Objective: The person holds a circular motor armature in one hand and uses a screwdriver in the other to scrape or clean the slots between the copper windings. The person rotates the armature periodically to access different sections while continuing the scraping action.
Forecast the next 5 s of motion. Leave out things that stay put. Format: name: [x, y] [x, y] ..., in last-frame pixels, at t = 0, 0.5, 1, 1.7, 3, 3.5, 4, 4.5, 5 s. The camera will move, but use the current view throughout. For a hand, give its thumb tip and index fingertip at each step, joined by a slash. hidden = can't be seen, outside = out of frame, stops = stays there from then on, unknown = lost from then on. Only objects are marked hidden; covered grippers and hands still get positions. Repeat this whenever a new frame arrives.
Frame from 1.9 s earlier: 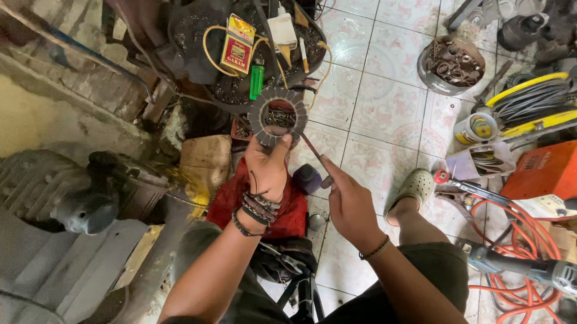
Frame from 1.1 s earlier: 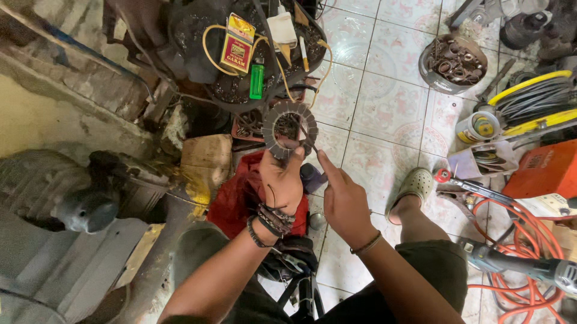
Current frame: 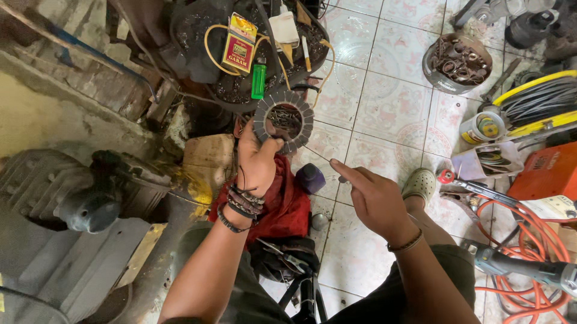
right hand: [357, 184]/[334, 163] [354, 184]/[330, 161] [361, 182]/[339, 160] [355, 183]/[338, 157] [342, 189]/[326, 160] [337, 193]/[324, 163] [356, 185]/[334, 162] stops

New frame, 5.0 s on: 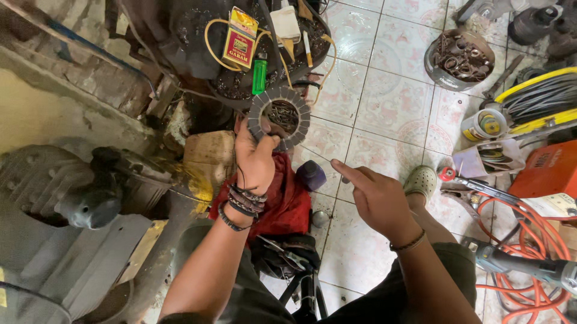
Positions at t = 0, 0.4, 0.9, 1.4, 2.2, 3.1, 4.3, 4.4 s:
gray slotted motor armature ring: [279, 118] [284, 123] [290, 131] [296, 135] [297, 128] [292, 130] [289, 137] [291, 139]
thin metal scraping tool: [329, 161] [342, 159] [339, 166] [338, 166] [346, 154] [343, 159] [342, 163] [341, 164]
left hand: [275, 136]/[268, 131] [274, 137]/[269, 130] [277, 142]/[281, 131] [284, 147]/[284, 127] [288, 144]/[284, 137] [279, 140]/[281, 124] [273, 122]/[278, 117] [273, 122]/[281, 123]
right hand: [360, 183]/[336, 163] [371, 179]/[346, 158] [372, 185]/[344, 167] [372, 184]/[343, 167] [373, 180]/[351, 155] [372, 180]/[346, 159] [372, 183]/[349, 165] [372, 184]/[347, 166]

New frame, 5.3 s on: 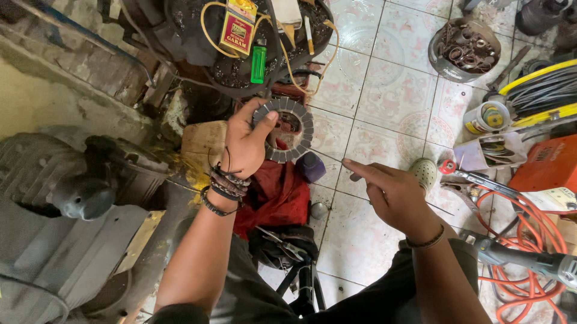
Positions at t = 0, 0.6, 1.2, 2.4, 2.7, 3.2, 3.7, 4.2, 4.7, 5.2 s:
gray slotted motor armature ring: [282, 130] [286, 135] [290, 138] [284, 134] [285, 136] [286, 137] [280, 132] [284, 126] [281, 124] [298, 135]
thin metal scraping tool: [341, 161] [337, 167] [335, 167] [338, 166] [338, 166] [340, 167] [346, 163] [339, 156] [339, 155] [335, 149]
left hand: [267, 110]/[273, 110] [273, 115]/[280, 118] [279, 118]/[284, 117] [270, 115]/[277, 116] [272, 116]/[279, 117] [273, 116]/[280, 114] [266, 115]/[272, 113] [260, 114]/[264, 107] [258, 112]/[264, 107] [284, 122]/[291, 122]
right hand: [375, 179]/[349, 164] [372, 182]/[341, 166] [371, 181]/[340, 166] [374, 181]/[343, 166] [374, 181]/[343, 166] [375, 181]/[346, 167] [379, 183]/[354, 164] [365, 179]/[343, 156] [365, 178]/[345, 155] [361, 177]/[340, 153]

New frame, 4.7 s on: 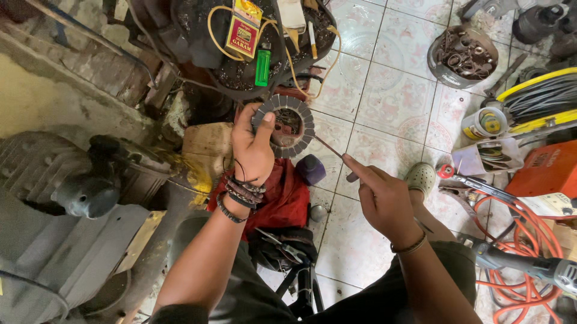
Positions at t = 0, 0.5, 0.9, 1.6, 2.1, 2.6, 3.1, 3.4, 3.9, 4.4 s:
gray slotted motor armature ring: [283, 126] [300, 137] [294, 132] [284, 129] [289, 135] [281, 131] [285, 123] stops
left hand: [260, 113]/[267, 109] [286, 124]/[293, 123] [278, 121]/[283, 118] [267, 114]/[273, 113] [277, 117]/[282, 120] [267, 113]/[273, 113] stops
right hand: [366, 181]/[346, 157] [362, 179]/[341, 155] [365, 179]/[345, 156] [378, 177]/[357, 156] [375, 180]/[351, 162] [382, 179]/[358, 161] [366, 177]/[346, 153] stops

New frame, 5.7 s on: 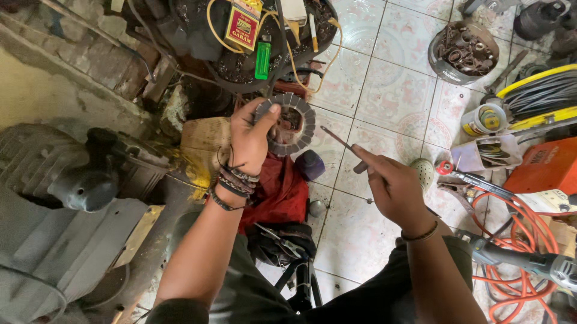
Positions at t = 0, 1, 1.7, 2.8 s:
gray slotted motor armature ring: [285, 124] [288, 141] [285, 130] [266, 121]
thin metal scraping tool: [350, 148] [329, 167] [342, 153] [342, 153]
left hand: [275, 106]/[279, 110] [288, 121]/[289, 119] [278, 110]/[280, 114] [251, 104]/[253, 102]
right hand: [377, 168]/[355, 147] [363, 180]/[333, 169] [371, 175]/[348, 156] [370, 174]/[345, 157]

